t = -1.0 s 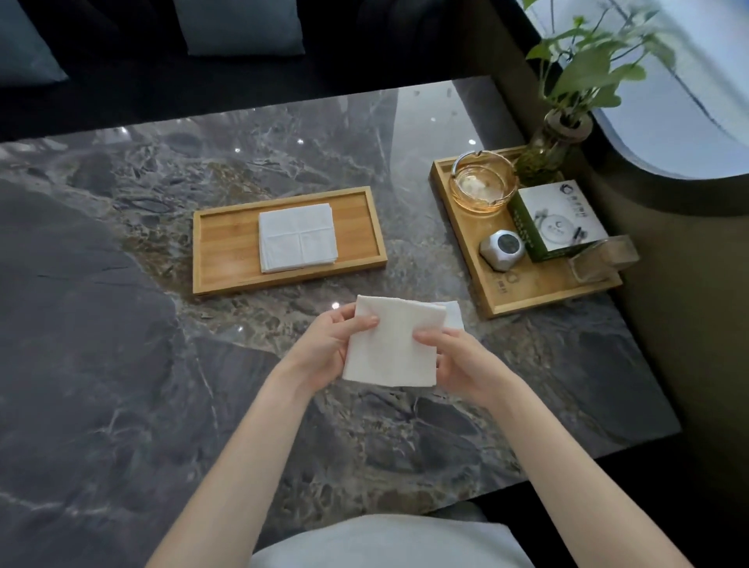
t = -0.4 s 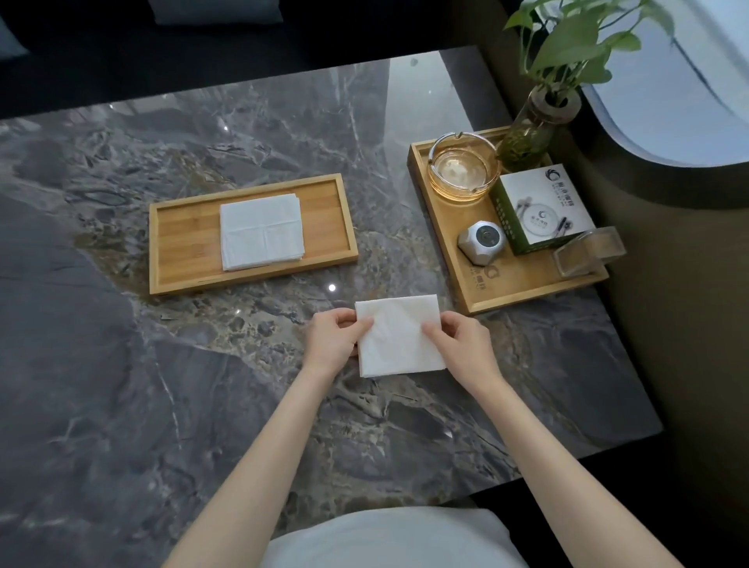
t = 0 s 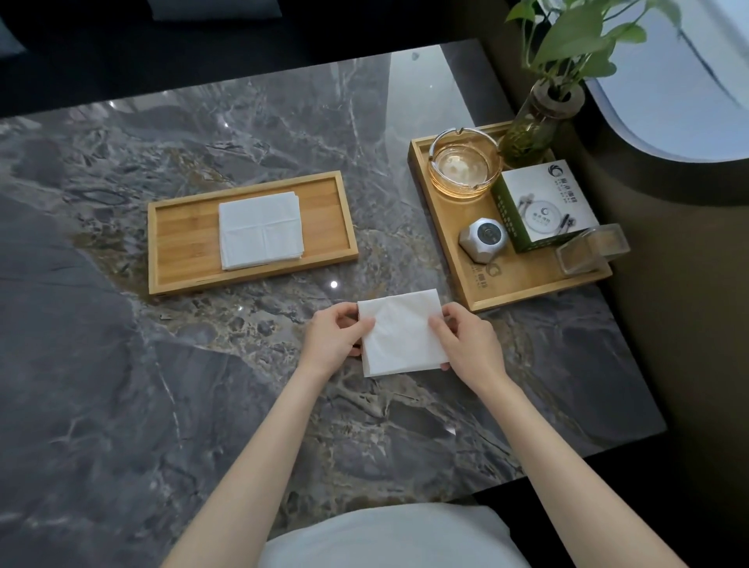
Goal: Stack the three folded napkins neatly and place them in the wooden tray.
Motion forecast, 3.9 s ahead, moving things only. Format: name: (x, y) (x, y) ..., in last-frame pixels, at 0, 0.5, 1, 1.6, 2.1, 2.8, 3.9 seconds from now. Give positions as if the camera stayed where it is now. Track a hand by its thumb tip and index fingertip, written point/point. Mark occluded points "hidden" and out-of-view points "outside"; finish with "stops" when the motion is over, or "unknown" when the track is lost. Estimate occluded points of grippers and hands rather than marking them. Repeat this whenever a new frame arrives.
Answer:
white folded napkin: (403, 333) (403, 335) (402, 336) (372, 352) (278, 326) (261, 216) (250, 218)
left hand: (370, 318)/(369, 311) (366, 311)/(354, 295) (371, 314)/(369, 293) (346, 344)/(343, 342) (246, 332)/(264, 306) (233, 222)/(234, 219) (264, 238)/(248, 200)
right hand: (432, 312)/(434, 326) (436, 312)/(444, 302) (421, 320)/(414, 290) (390, 342)/(397, 337) (289, 320)/(296, 295) (283, 215)/(283, 215) (240, 230)/(257, 194)

